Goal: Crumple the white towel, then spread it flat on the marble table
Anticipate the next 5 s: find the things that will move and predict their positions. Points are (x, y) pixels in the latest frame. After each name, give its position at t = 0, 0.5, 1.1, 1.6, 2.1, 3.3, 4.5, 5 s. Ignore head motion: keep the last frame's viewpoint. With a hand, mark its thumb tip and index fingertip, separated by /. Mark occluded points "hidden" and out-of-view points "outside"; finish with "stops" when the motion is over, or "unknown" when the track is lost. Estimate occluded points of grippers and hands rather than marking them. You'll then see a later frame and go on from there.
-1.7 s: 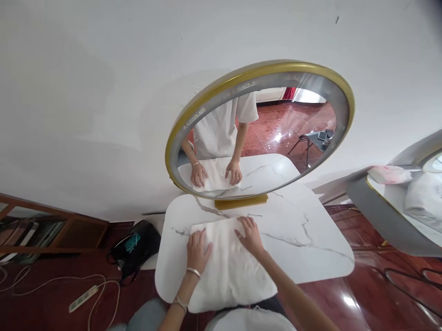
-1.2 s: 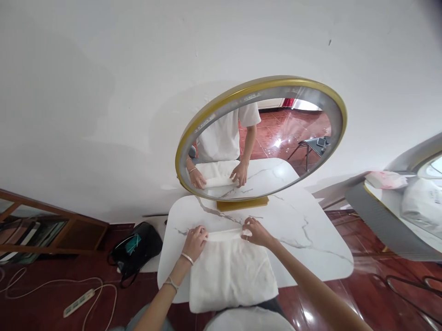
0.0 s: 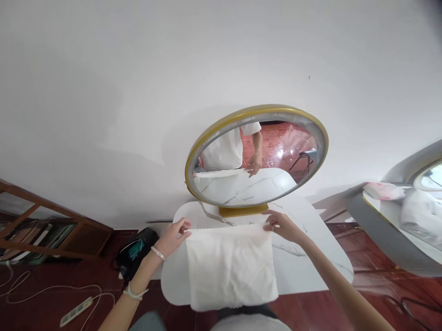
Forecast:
white towel: (231, 267) (233, 212) (220, 179) (220, 161) (213, 179) (221, 169) (275, 137) (277, 165)
left hand: (192, 232)/(192, 230) (184, 198)/(185, 197) (189, 171)/(183, 164) (192, 151)/(190, 148) (194, 176)/(189, 171) (190, 165)/(187, 159) (291, 104)/(286, 102) (328, 169)/(326, 164)
right hand: (265, 226)/(263, 223) (269, 184)/(267, 184) (224, 179)/(218, 172) (211, 156)/(205, 158) (206, 177)/(201, 181) (212, 167)/(207, 167) (283, 136)/(301, 118) unknown

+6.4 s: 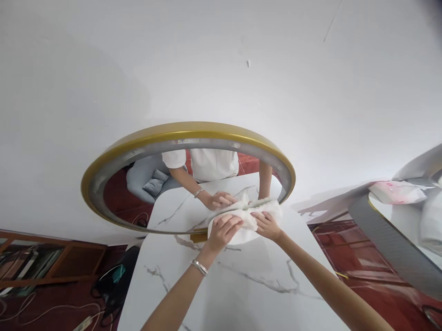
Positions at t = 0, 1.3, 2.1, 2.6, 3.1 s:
white towel: (244, 223) (239, 209) (216, 196) (210, 193) (222, 241)
left hand: (239, 223)/(242, 224) (227, 209)/(231, 214) (175, 193)/(190, 197) (191, 188)/(198, 178) (195, 236)/(200, 234)
right hand: (252, 225)/(249, 223) (245, 214)/(245, 210) (238, 198)/(229, 196) (222, 200)/(219, 194) (229, 231)/(218, 232)

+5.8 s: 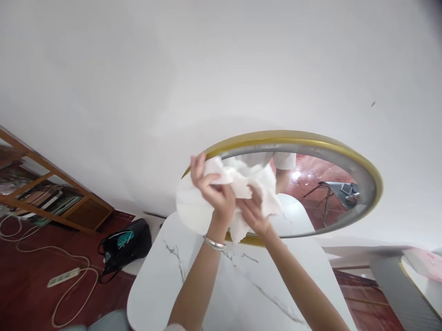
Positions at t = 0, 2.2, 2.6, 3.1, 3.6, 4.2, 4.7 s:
white towel: (229, 195) (212, 191) (304, 169) (297, 228) (251, 245) (246, 304) (246, 305)
left hand: (218, 177)/(221, 179) (187, 165)/(186, 152) (383, 158)/(379, 141) (335, 241)/(341, 238) (271, 246)/(278, 249) (248, 275)/(252, 273) (248, 270)/(249, 273)
right hand: (243, 207)/(233, 201) (220, 186)/(203, 173) (355, 196)/(355, 174) (322, 222)/(331, 212) unknown

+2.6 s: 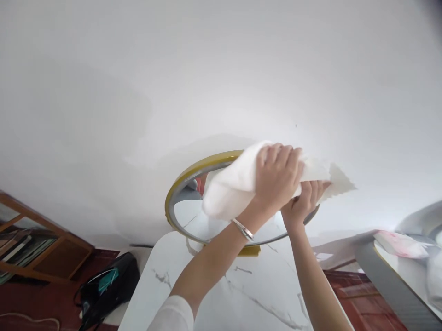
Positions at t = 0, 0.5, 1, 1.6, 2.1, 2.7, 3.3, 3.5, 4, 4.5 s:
white towel: (262, 177) (277, 230) (242, 257) (245, 324) (242, 323) (236, 319) (267, 311) (282, 306) (338, 314) outside
left hand: (302, 164)/(300, 152) (307, 235)/(312, 232) (260, 253)/(266, 255) (243, 291)/(247, 288) (239, 282)/(241, 286) (219, 281)/(215, 284) (231, 267)/(227, 274) (240, 263)/(234, 269) (270, 305)/(259, 308) (264, 267)/(253, 265)
right hand: (300, 193)/(296, 176) (294, 220)/(299, 210) unknown

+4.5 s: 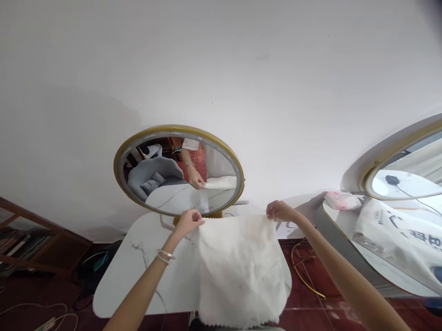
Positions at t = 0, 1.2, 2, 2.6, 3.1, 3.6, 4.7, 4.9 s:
white towel: (240, 269) (240, 270) (243, 261) (245, 264) (248, 260) (248, 242) stops
left hand: (203, 222)/(197, 223) (194, 214)/(194, 213) (232, 258)/(230, 242) (233, 245)/(234, 235) (247, 235)/(246, 222) (241, 215)/(241, 207) stops
right hand: (275, 218)/(274, 219) (274, 203)/(274, 203) (281, 291)/(287, 301) (279, 273)/(282, 275) (251, 228)/(250, 218) (247, 217)/(246, 207) stops

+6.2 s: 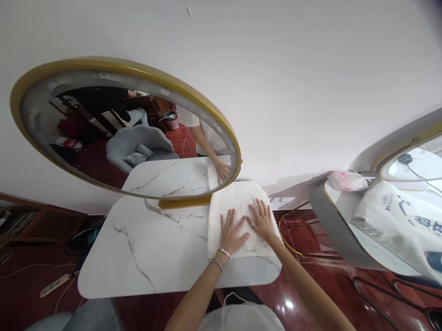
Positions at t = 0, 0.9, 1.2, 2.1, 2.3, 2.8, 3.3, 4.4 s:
white towel: (242, 221) (232, 253) (240, 239) (210, 244) (193, 247) (191, 248) (184, 247) (199, 251)
left hand: (248, 234)/(246, 217) (230, 252)/(226, 235) (239, 225)/(235, 210) (206, 216)/(199, 203) (190, 219)/(182, 207) (190, 217)/(188, 204) (180, 217)/(177, 205) (188, 291)/(196, 269)
right hand: (248, 218)/(249, 206) (238, 245)/(239, 229) (246, 223)/(250, 211) (216, 228)/(216, 215) (199, 233)/(198, 219) (201, 228)/(203, 214) (185, 223)/(187, 208) (206, 264)/(210, 248)

